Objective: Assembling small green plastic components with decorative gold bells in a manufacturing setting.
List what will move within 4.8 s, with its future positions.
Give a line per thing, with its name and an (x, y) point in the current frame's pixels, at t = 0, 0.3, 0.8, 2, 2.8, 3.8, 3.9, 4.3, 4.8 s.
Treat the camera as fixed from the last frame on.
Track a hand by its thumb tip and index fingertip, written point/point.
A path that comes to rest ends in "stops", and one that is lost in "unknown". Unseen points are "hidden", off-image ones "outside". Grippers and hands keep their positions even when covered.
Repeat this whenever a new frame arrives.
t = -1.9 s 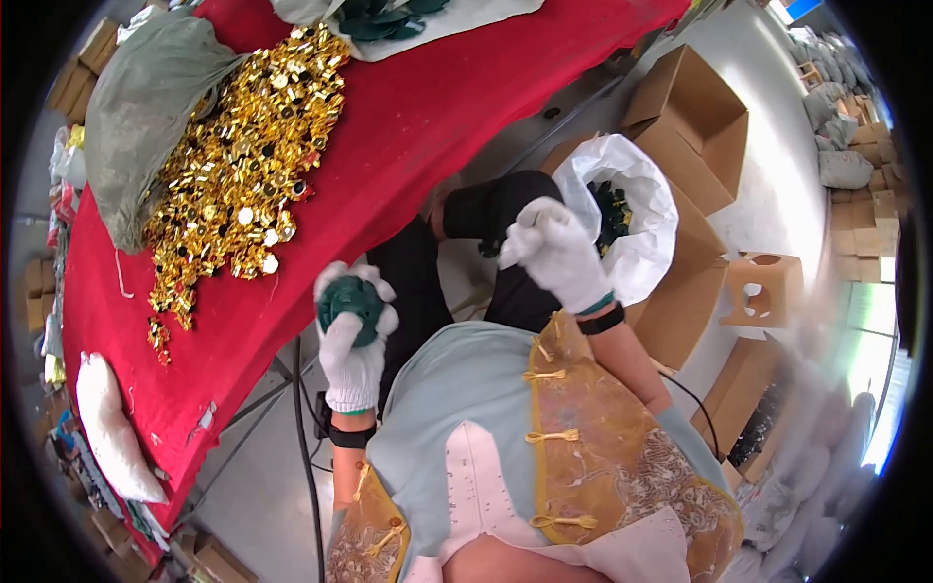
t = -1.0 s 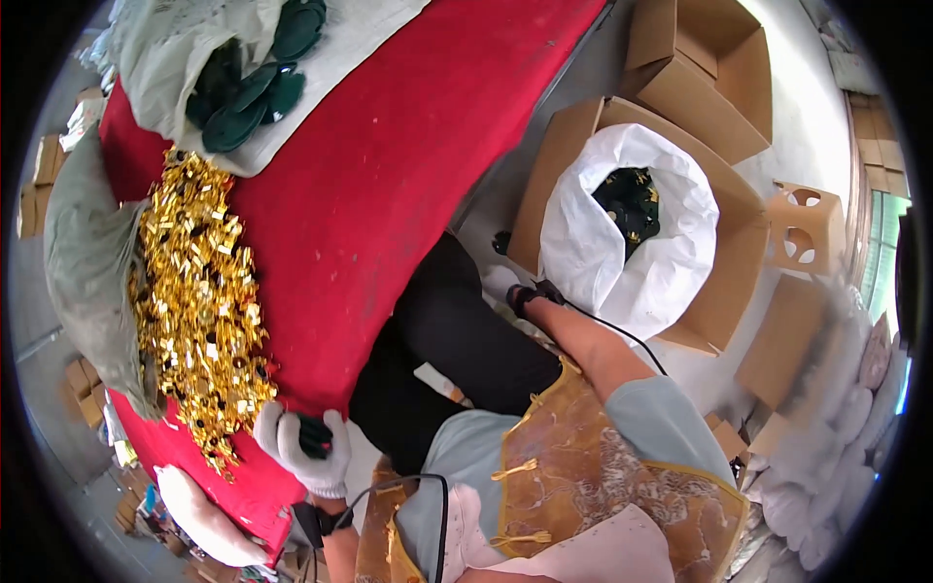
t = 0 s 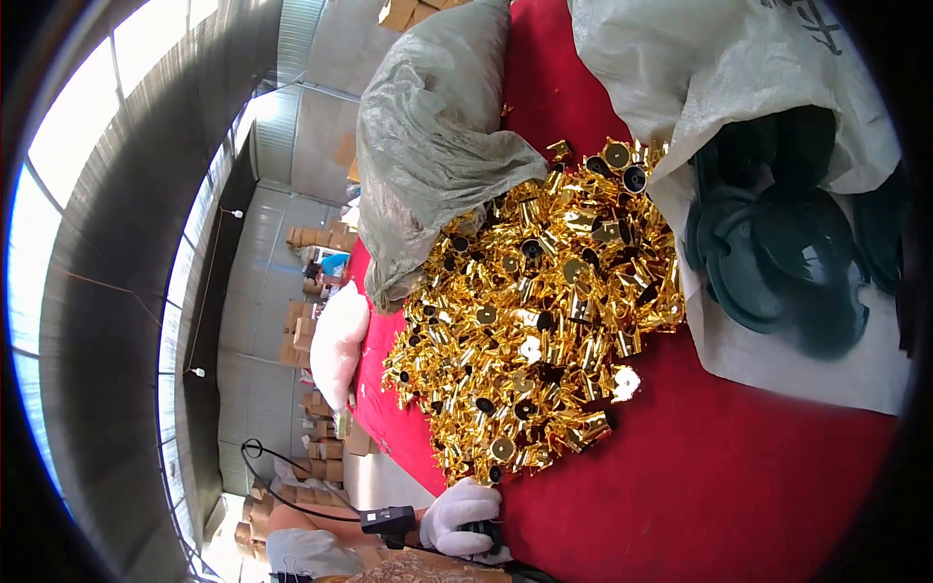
stack of green plastic discs: (483, 535) (480, 537) (481, 537) (500, 527) (421, 529) (429, 548) (434, 549) (428, 553) (442, 553)
green plastic disc: hidden hidden hidden hidden outside (437, 561) (443, 562) hidden hidden
handful of green plastic discs: (780, 270) (780, 270) (780, 270) (780, 270) (780, 270) (780, 270) (780, 270) (780, 270) (801, 193)
left hand: (511, 552)/(485, 540) (501, 553)/(479, 540) (475, 543)/(453, 524) (527, 538)/(507, 529) (403, 538)/(436, 496) (420, 580)/(448, 519) (429, 580)/(451, 522) (419, 574)/(444, 528) (434, 574)/(460, 526)
right hand: (750, 440)/(751, 446) (746, 439)/(748, 444) (740, 439)/(744, 441) (748, 458)/(759, 453) outside (464, 569)/(452, 543) (473, 569)/(463, 542) (600, 500)/(611, 483) (780, 228)/(790, 172)

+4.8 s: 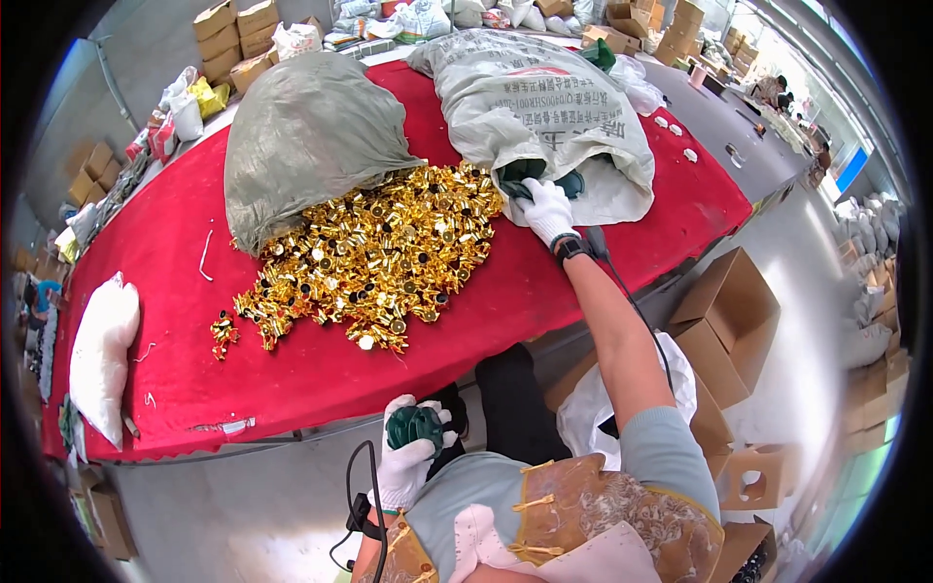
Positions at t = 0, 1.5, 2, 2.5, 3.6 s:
stack of green plastic discs: (414, 430) (412, 421) (382, 410) (312, 365) (312, 368)
handful of green plastic discs: (531, 187) (495, 241) (499, 238) (500, 241) (511, 246)
left hand: (429, 448)/(409, 397) (436, 434)/(423, 391) (407, 421)/(383, 382) (341, 360)/(296, 348) (344, 366)/(296, 348)
right hand: (520, 200)/(525, 183) (503, 251)/(495, 219) (506, 248)/(503, 213) (508, 247)/(504, 216) (522, 237)/(521, 218)

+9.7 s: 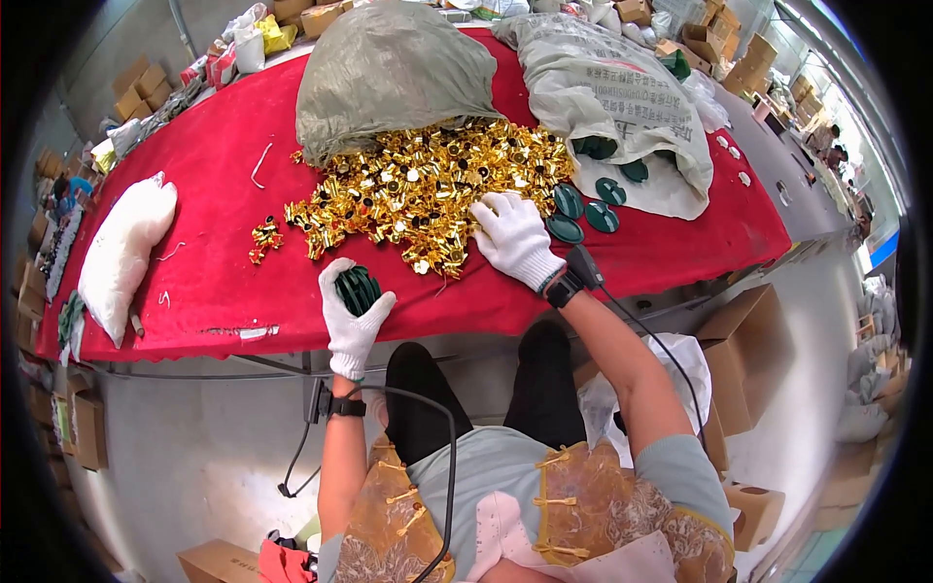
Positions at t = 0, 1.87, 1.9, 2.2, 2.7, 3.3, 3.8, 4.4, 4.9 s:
stack of green plastic discs: (357, 290) (91, 446) (88, 445) (77, 439) (61, 449) hidden hidden hidden hidden
handful of gold bells: (496, 208) (114, 383) (109, 380) (89, 379) (62, 377) (58, 406) (55, 392) (50, 386) (39, 354)
left hand: (389, 297)/(349, 265) (96, 456)/(91, 424) (93, 454)/(89, 424) (78, 444)/(76, 425) unknown
right hand: (480, 233)/(480, 212) (114, 378)/(115, 381) (109, 375)/(109, 378) (88, 376)/(90, 381) (62, 373)/(63, 376) (56, 405)/(59, 409) (55, 391)/(57, 394) (49, 382)/(51, 384) (39, 351)/(40, 354)

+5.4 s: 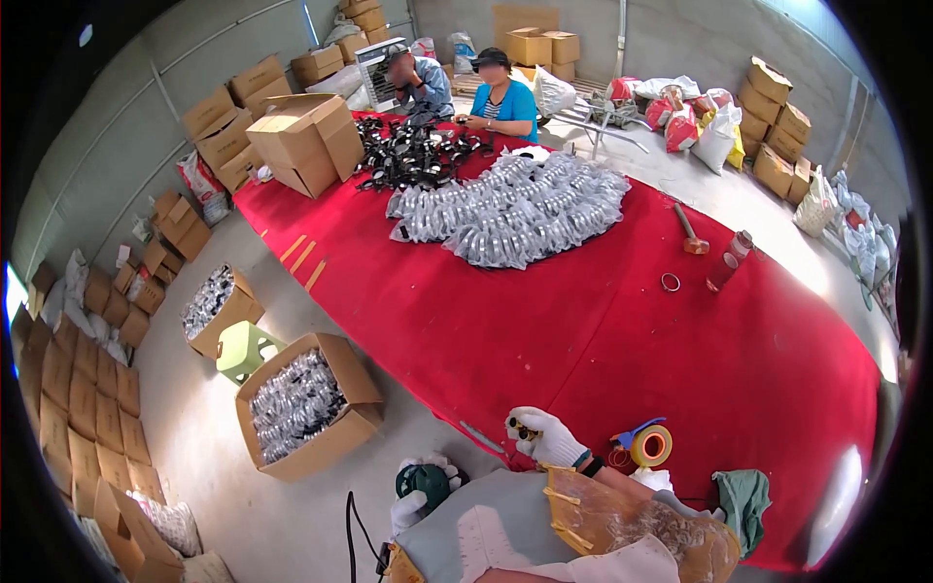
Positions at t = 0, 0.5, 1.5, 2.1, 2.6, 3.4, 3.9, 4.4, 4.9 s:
stack of green plastic discs: (423, 485) (427, 454) (432, 463) stops
handful of gold bells: (522, 430) (563, 375) (578, 351) (573, 375) stops
single gold bell: hidden hidden hidden hidden (582, 391) (576, 391) (574, 393) (566, 393) (553, 401)
left hand: (423, 498)/(415, 464) (428, 465)/(428, 433) (430, 474)/(432, 443) (431, 471)/(431, 440) unknown
right hand: (522, 416)/(513, 414) (546, 409)/(548, 384) (583, 353)/(580, 342) (582, 392)/(585, 375) (586, 380)/(582, 377) (581, 385)/(577, 381) (579, 387)/(574, 383) (572, 388)/(567, 384) (559, 394)/(552, 391)

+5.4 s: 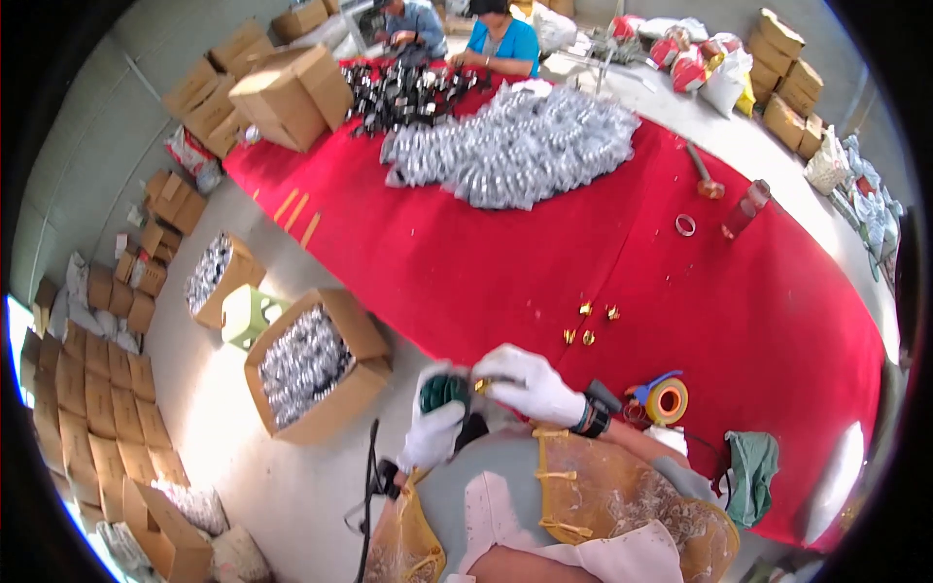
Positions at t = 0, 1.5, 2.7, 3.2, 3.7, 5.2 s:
stack of green plastic discs: (443, 395) (490, 435) (483, 410) (463, 398) (466, 404) (458, 397)
left hand: (457, 413)/(444, 367) (503, 433)/(505, 406) (501, 426)/(493, 385) (485, 423)/(469, 377) (494, 432)/(474, 377) (485, 417)/(467, 377)
right hand: (492, 389)/(480, 376) (498, 398)/(500, 413) (491, 385)/(498, 409) (489, 412)/(479, 380) (492, 416)/(481, 388) (481, 403)/(474, 377)

